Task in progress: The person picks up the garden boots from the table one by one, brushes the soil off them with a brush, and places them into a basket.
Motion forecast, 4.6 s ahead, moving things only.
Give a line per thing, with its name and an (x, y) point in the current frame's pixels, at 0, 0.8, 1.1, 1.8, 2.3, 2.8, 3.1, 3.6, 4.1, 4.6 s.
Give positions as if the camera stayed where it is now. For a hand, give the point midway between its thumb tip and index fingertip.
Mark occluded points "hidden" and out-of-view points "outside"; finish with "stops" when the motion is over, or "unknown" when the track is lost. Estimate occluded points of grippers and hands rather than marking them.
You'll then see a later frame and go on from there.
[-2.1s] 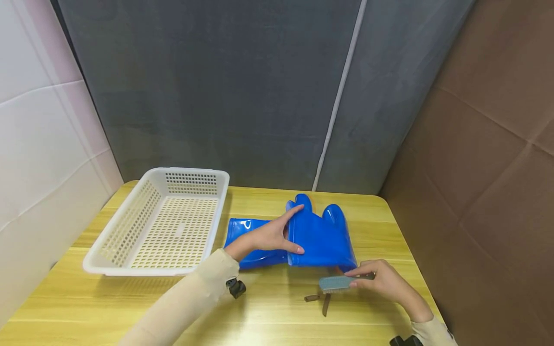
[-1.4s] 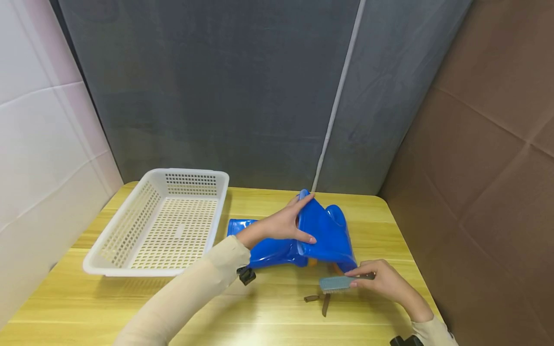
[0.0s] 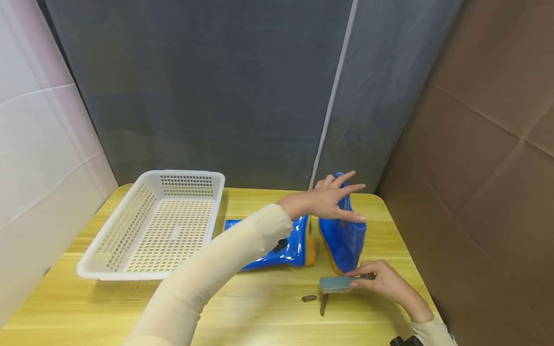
blue rubber boot: (343, 234) (343, 234) (343, 234) (347, 236) (346, 236) (348, 233) (351, 232) (352, 231) (355, 230) (362, 225)
grey-blue hand brush: (344, 283) (343, 279) (346, 265) (357, 255) (355, 255) (352, 263) (351, 266) (349, 268) (350, 270) (351, 275)
brown clump of soil: hidden (333, 224) (333, 224) hidden hidden (341, 224) (344, 223) (344, 222) (347, 221) (362, 212)
left hand: (352, 201) (366, 197) unknown
right hand: (335, 279) (335, 275) (340, 264) (353, 260) (351, 261) (349, 268) (348, 271) (347, 273) (349, 275) (348, 279)

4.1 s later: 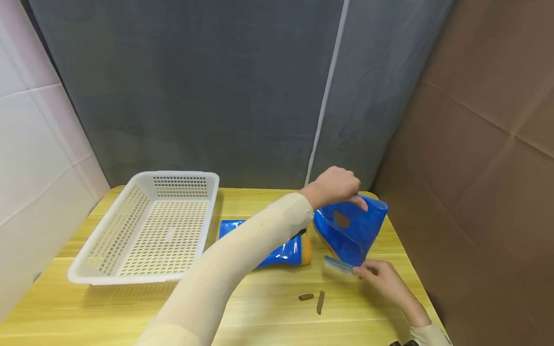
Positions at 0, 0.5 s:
brown clump of soil: (342, 219) (357, 209)
left hand: (344, 206) (360, 194)

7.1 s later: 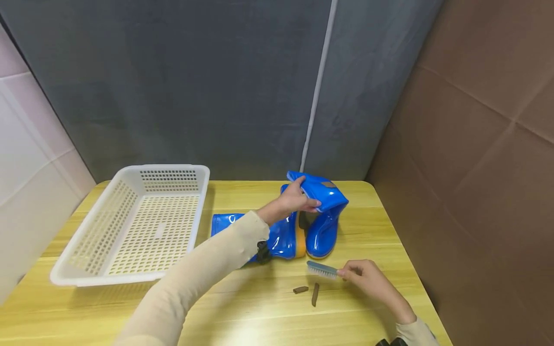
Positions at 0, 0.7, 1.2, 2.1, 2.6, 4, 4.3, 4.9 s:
blue rubber boot: (324, 209) (327, 211) (321, 208) (310, 216) stops
grey-blue hand brush: (330, 271) (330, 271) (330, 272) (328, 270) (328, 269) (314, 205) (313, 213) (311, 222)
brown clump of soil: (328, 184) (323, 186) (319, 188) (301, 209) (300, 214) (300, 216) (300, 220) (299, 213)
left hand: (300, 189) (307, 184) (291, 191) (281, 213) (278, 216) stops
right hand: (327, 274) (328, 274) (328, 275) (327, 274) (326, 272) (308, 205) (308, 212) (307, 219)

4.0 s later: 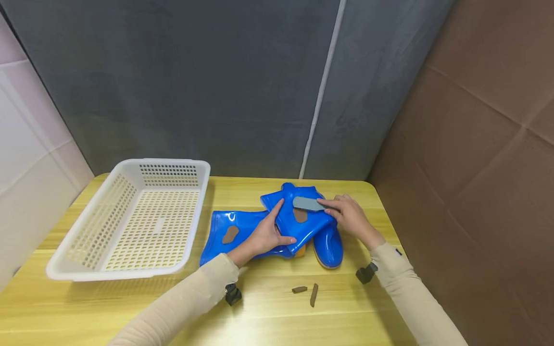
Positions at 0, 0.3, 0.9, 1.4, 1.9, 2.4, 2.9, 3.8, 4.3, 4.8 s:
grey-blue hand brush: (315, 205) (314, 212) (312, 221) (312, 203) (312, 225) (314, 201) (313, 217) (313, 228) (313, 231) (317, 260)
brown clump of soil: (300, 215) (300, 219) (300, 213) (300, 216) (300, 221) (300, 220) (302, 226) hidden hidden (310, 274)
right hand: (309, 205) (308, 211) (307, 219) (307, 201) (306, 221) (310, 202) (308, 215) (310, 227) (310, 229) (313, 253)

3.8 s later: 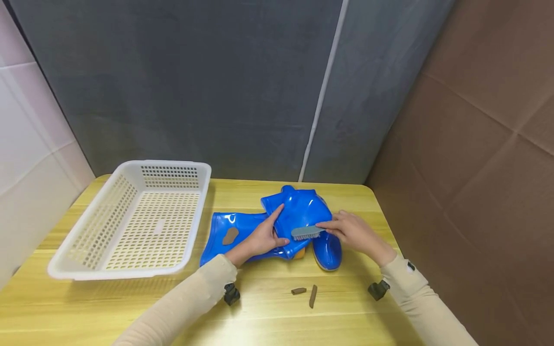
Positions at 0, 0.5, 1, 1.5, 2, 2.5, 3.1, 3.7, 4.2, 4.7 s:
blue rubber boot: (310, 221) (309, 221) (310, 221) (309, 220) (311, 216) (314, 209) (320, 208) (326, 208) (328, 210) (330, 211)
grey-blue hand brush: (313, 231) (312, 233) (316, 263) (316, 265) (315, 267) (314, 269) (314, 272) stops
left hand: (275, 220) (275, 221) (275, 220) (276, 217) (277, 208) (281, 192) (296, 182) (317, 177) (321, 164) (324, 170)
right hand: (309, 229) (309, 232) (312, 256) (313, 259) (313, 262) (310, 265) (310, 269) stops

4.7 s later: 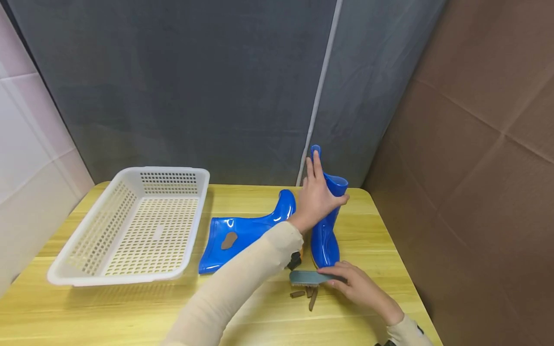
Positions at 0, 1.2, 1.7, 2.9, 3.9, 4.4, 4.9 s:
blue rubber boot: (326, 213) (328, 208) (330, 208) (329, 206) (330, 192) (323, 185) (304, 177)
grey-blue hand brush: (313, 278) (316, 285) (315, 288) (315, 291) (314, 288) stops
left hand: (319, 174) (316, 199) (315, 205) (312, 205) (314, 188) (308, 180) (289, 171)
right hand: (310, 275) (311, 280) (312, 284) (311, 287) (310, 284) stops

